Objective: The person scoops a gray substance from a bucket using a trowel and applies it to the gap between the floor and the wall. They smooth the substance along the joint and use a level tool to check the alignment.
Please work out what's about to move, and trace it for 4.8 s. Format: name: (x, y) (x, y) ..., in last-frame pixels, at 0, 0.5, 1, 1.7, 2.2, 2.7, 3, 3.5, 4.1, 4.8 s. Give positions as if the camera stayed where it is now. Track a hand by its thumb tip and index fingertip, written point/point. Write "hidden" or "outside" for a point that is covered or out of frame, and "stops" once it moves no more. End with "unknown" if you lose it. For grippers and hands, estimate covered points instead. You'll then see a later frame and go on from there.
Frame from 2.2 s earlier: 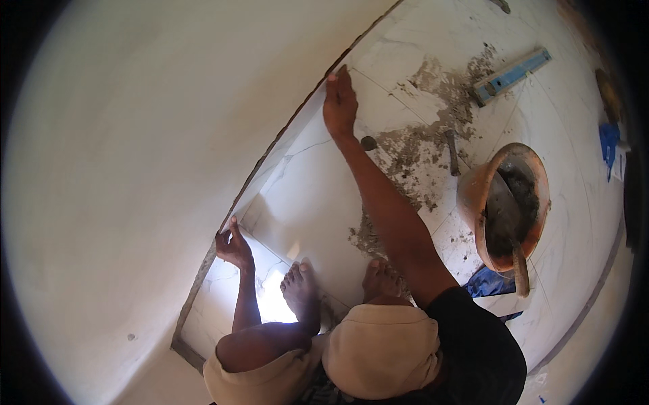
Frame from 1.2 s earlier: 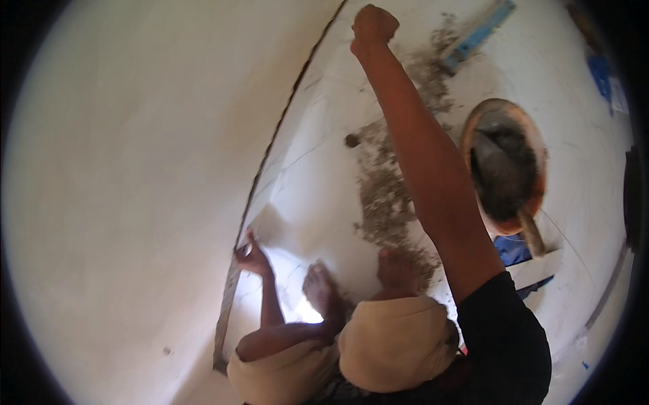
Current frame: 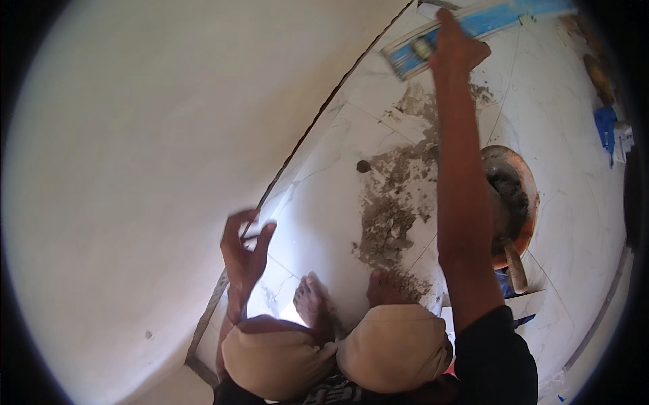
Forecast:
blue spirit level: (475, 24) (248, 97) (220, 262) (197, 294) (191, 290) (190, 287) (191, 284) (191, 277) (186, 290) (184, 297)
left hand: (273, 225)/(256, 212) (223, 14)/outside (117, 267)/(60, 259) (111, 309)/(79, 323) (110, 300)/(79, 314) (108, 284)/(78, 296) (107, 277)/(80, 290) (119, 281)/(99, 293) (130, 287)/(100, 305) (124, 276)/(93, 293)
right hand: (441, 17)/(457, 26) (293, 195)/(309, 183) (277, 263)/(271, 239) (272, 262)/(266, 240) (270, 263)/(266, 241) (271, 265)/(266, 241) (270, 264)/(265, 240) (268, 260)/(264, 239) (301, 188)/(306, 174) (293, 170)/(309, 161)

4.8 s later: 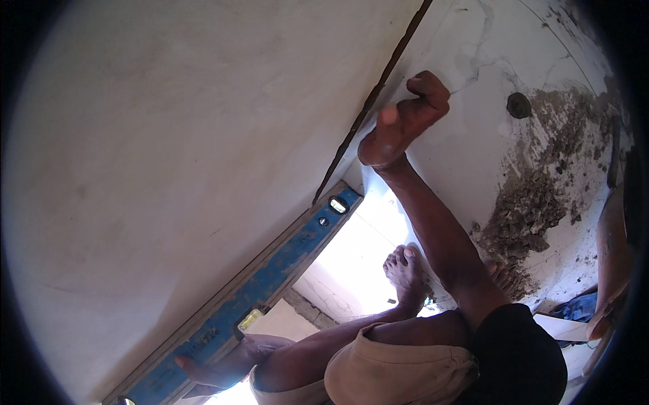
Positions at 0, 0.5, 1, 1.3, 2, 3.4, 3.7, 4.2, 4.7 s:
blue spirit level: (239, 306) (240, 306) (239, 305) (238, 303) (200, 284) hidden hidden hidden hidden
left hand: (161, 356)/(147, 363) (160, 357)/(146, 362) (158, 357)/(145, 360) (161, 362)/(148, 365) (96, 376)/(99, 396) unknown
right hand: (380, 107)/(409, 81) (365, 115)/(402, 84) (367, 210)/(358, 190) (351, 217)/(346, 190) (425, 129)/(432, 95) (470, 37)/(470, 9) (469, 34)/(470, 12) unknown

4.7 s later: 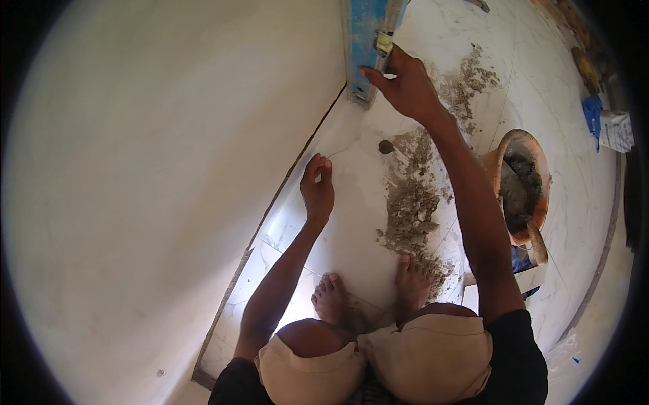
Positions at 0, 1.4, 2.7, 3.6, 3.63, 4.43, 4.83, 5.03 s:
blue spirit level: (369, 35) (374, 37) (375, 45) (488, 56) (495, 55) (499, 83) (491, 85) (487, 83)
left hand: (329, 163)/(320, 156) (366, 152)/(344, 122) (328, 138)/(330, 140) (318, 138)/(321, 141) (317, 139)/(319, 140) (311, 141)/(314, 144) (315, 139)/(317, 146) (306, 141)/(309, 143)
right hand: (363, 70)/(373, 48) (365, 67)/(382, 61) (369, 62)/(375, 47) (491, 44)/(492, 41) (498, 46)/(497, 43) (494, 76)/(490, 80) (489, 78)/(486, 81) (485, 72)/(485, 77)

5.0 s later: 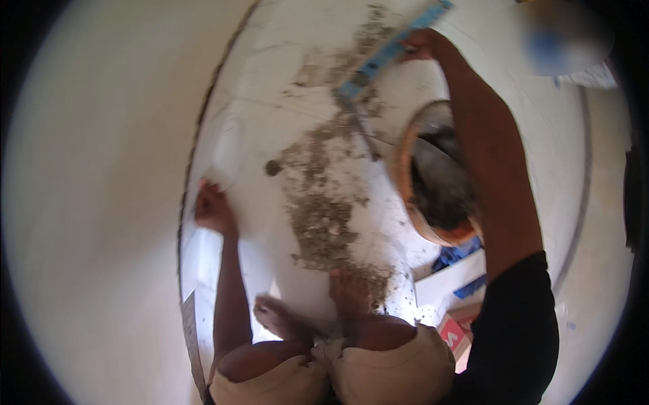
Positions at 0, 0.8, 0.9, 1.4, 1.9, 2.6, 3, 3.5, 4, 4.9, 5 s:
wooden-handled trowel: (472, 204) (472, 182) (488, 175) (481, 177) (461, 163) (464, 169) (470, 179) (444, 178) (280, 117) (273, 101) (273, 101)
right hand: (395, 34)/(398, 38) (484, 215)/(489, 209) (498, 214)/(504, 206) (494, 212)/(501, 209) (474, 193)/(483, 185) (478, 182)/(493, 184) (497, 196)/(509, 203) (472, 222)/(456, 212) (293, 164)/(295, 152) (297, 126)/(295, 109) (296, 125)/(293, 108)

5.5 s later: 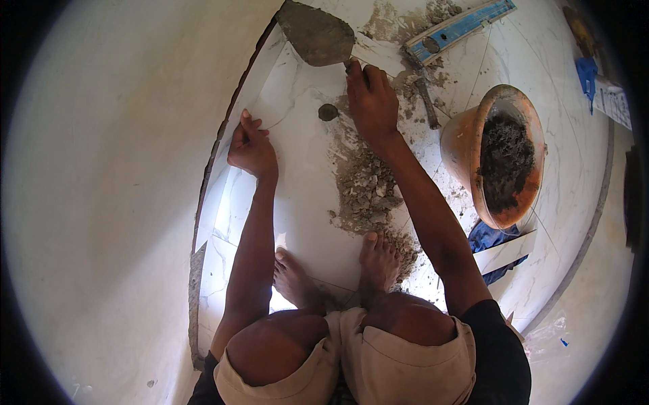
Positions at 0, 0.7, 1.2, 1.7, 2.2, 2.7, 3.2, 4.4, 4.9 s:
wooden-handled trowel: (335, 49) (314, 70) (313, 76) (351, 87) (319, 83) (285, 93) (272, 91) (314, 80) (293, 79)
left hand: (248, 111)/(256, 118) (246, 111)/(254, 118) (248, 110)/(254, 116) (247, 111)/(253, 115) (246, 111)/(252, 116) (244, 115)/(251, 120) (230, 133)/(248, 133) (246, 111)/(250, 115) (241, 116)/(249, 118)
right hand: (353, 85)/(355, 61) (334, 114)/(337, 83) (338, 125)/(337, 97) (340, 122)/(344, 127) (317, 105)/(313, 121) (276, 114)/(266, 138) (248, 101)/(234, 125) (310, 93)/(302, 107) (278, 92)/(268, 109)

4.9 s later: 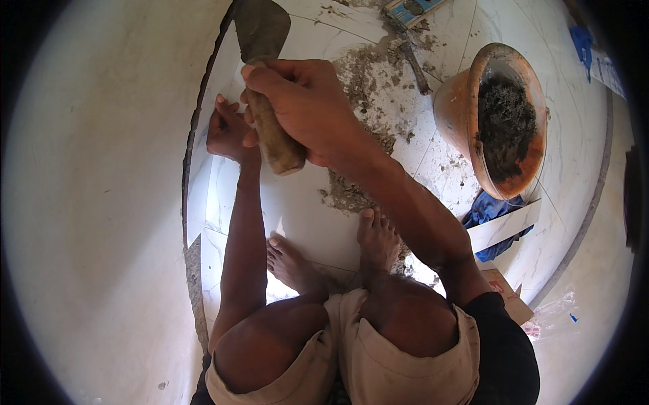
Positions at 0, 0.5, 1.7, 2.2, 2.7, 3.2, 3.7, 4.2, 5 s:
wooden-handled trowel: (260, 55) (217, 63) (295, 58) (271, 59) (281, 69) (266, 81) (281, 74) (271, 73) (284, 50)
right hand: (244, 70)/(237, 90) (173, 99)/(179, 118) (292, 82)/(288, 96) (270, 74)/(267, 92) (276, 85)/(270, 103) (265, 95)/(263, 113) (278, 93)/(278, 124) (271, 86)/(273, 119) (281, 76)/(277, 92)

